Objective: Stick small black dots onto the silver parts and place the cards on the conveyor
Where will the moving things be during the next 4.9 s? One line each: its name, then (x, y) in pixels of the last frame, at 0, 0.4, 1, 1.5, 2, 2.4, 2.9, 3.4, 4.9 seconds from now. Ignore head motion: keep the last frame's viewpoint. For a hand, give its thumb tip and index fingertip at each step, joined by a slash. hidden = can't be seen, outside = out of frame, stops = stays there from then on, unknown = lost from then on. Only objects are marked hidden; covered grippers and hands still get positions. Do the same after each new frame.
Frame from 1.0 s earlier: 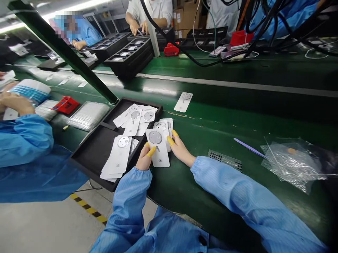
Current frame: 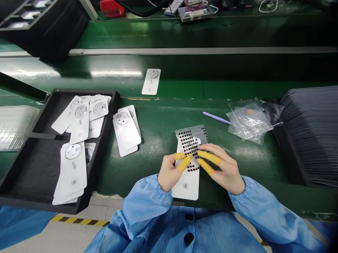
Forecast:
white phone back card with silver camera plate: (187, 171) (187, 166) (179, 162) (185, 158) (185, 158) (186, 156) (185, 161) (171, 164) (157, 158)
left hand: (195, 159)/(195, 157) (192, 161)/(195, 158) (183, 172)/(165, 144) (191, 180)/(178, 147) (191, 176)/(178, 148) (190, 175)/(187, 151) (187, 167)/(174, 143) (172, 154)/(171, 156) (163, 155)/(152, 135)
right hand: (203, 162)/(197, 155) (198, 159)/(193, 155) (195, 162)/(194, 153) (195, 175)/(189, 159) (194, 177)/(189, 158) (194, 175)/(192, 156) (193, 167)/(194, 147) (188, 169)/(190, 151) (197, 151)/(195, 146)

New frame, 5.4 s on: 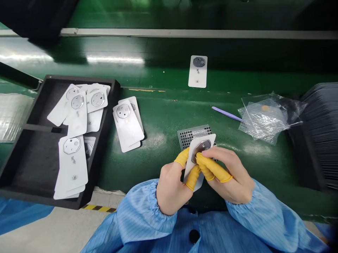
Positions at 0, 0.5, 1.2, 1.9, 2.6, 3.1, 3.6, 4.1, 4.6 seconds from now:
white phone back card with silver camera plate: (198, 163) (196, 170) (204, 175) (198, 173) (126, 127) (130, 128) stops
white phone back card with silver camera plate: (198, 71) (198, 71) (198, 71) (198, 71) (219, 69) (175, 120) (174, 161) (188, 167) (158, 161)
left hand: (197, 169)/(199, 154) (198, 171)/(196, 159) (210, 175)/(210, 158) (197, 164)/(200, 168) (117, 112)/(117, 114) (161, 134)/(138, 113) (184, 155)/(182, 149) (195, 159)/(196, 157) (166, 159)/(140, 136)
right hand: (206, 167)/(204, 155) (205, 170)/(195, 154) (216, 159)/(227, 143) (207, 167)/(219, 153) (205, 79)/(233, 60) (187, 121)/(194, 99) (200, 153)/(196, 144) (199, 161)/(193, 157) (200, 156)/(197, 153)

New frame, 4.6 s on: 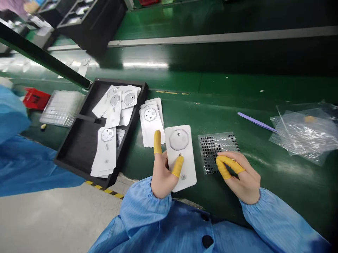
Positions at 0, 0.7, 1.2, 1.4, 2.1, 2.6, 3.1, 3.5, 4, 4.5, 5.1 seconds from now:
white phone back card with silver camera plate: (181, 157) (212, 167) (213, 164) (214, 165) (186, 160) (209, 179) (210, 178) (207, 178) (210, 173) (221, 175) (219, 174)
clear sheet of black dot stickers: (219, 152) (224, 148) (224, 148) (224, 148) (217, 149) (222, 151) (220, 152) (220, 152) (225, 147) stops
left hand: (184, 158)/(162, 133) (211, 180)/(204, 153) (211, 180)/(207, 153) (214, 177)/(206, 149) (183, 150)/(178, 142) (212, 166)/(214, 165) (212, 169)/(218, 167) (208, 165)/(210, 162) (206, 168)/(203, 150) (216, 173)/(217, 160) (219, 182)/(218, 162)
right hand: (219, 162)/(216, 157) (223, 182)/(218, 164) (221, 183)/(214, 164) (223, 178)/(216, 159) (221, 166)/(218, 157) (225, 176)/(222, 165) (221, 174)/(218, 165) (220, 160)/(217, 155) (223, 166)/(226, 158) (230, 173)/(223, 162) (221, 174)/(212, 159)

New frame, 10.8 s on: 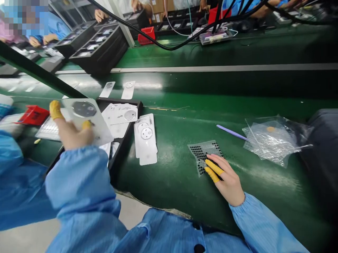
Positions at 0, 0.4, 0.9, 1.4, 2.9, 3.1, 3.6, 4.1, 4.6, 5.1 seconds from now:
white phone back card with silver camera plate: (89, 122) (193, 172) (198, 175) (197, 173) (199, 167) (196, 166) (194, 169) (169, 171) (198, 186) (199, 188)
clear sheet of black dot stickers: (207, 156) (206, 154) (212, 161) (209, 163) (208, 157) (208, 157) (208, 157) (209, 159) (208, 162) (206, 165)
left hand: (97, 123)/(80, 114) (201, 167)/(200, 166) (200, 173)/(206, 171) (197, 170)/(201, 166) (202, 186)/(196, 161) (202, 186)/(196, 163) (195, 164)/(189, 153) (172, 159)/(167, 146) (201, 171)/(202, 170) (199, 173)/(202, 172)
right hand: (210, 171)/(206, 162) (209, 175)/(206, 162) (206, 175)/(201, 166) (208, 163)/(206, 159) (203, 181)/(201, 166) (202, 182)/(198, 163) (201, 178)/(209, 159) (214, 176)/(209, 167) (209, 181)/(205, 172) (204, 167)/(200, 163)

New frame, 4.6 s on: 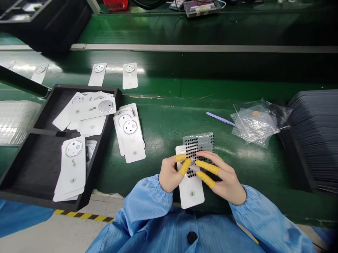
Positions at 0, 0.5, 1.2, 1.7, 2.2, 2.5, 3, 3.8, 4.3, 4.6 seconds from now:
white phone back card with silver camera plate: (190, 176) (190, 178) (189, 170) (187, 167) (184, 164) (166, 164) (131, 137) (149, 138) (148, 137) (138, 132)
small stack of white phone back cards: (129, 131) (129, 131) (129, 131) (129, 131) (129, 131) (129, 131) (129, 131) (143, 131) (146, 135) (137, 130)
left hand: (192, 162)/(193, 159) (190, 163)/(193, 161) (186, 169)/(190, 158) (184, 169)/(186, 158) (181, 156)/(179, 145) (165, 147)/(166, 146) (125, 128)/(123, 127) (142, 117)/(136, 114) (147, 139)/(136, 130) (138, 126)/(134, 121)
right hand: (201, 171)/(196, 163) (195, 156)/(191, 153) (198, 170)/(192, 158) (196, 173)/(185, 157) (195, 164)/(203, 142) (184, 168)/(184, 151) (186, 168)/(182, 153) (147, 135)/(151, 116) (149, 142)/(151, 129) (141, 134)/(141, 128)

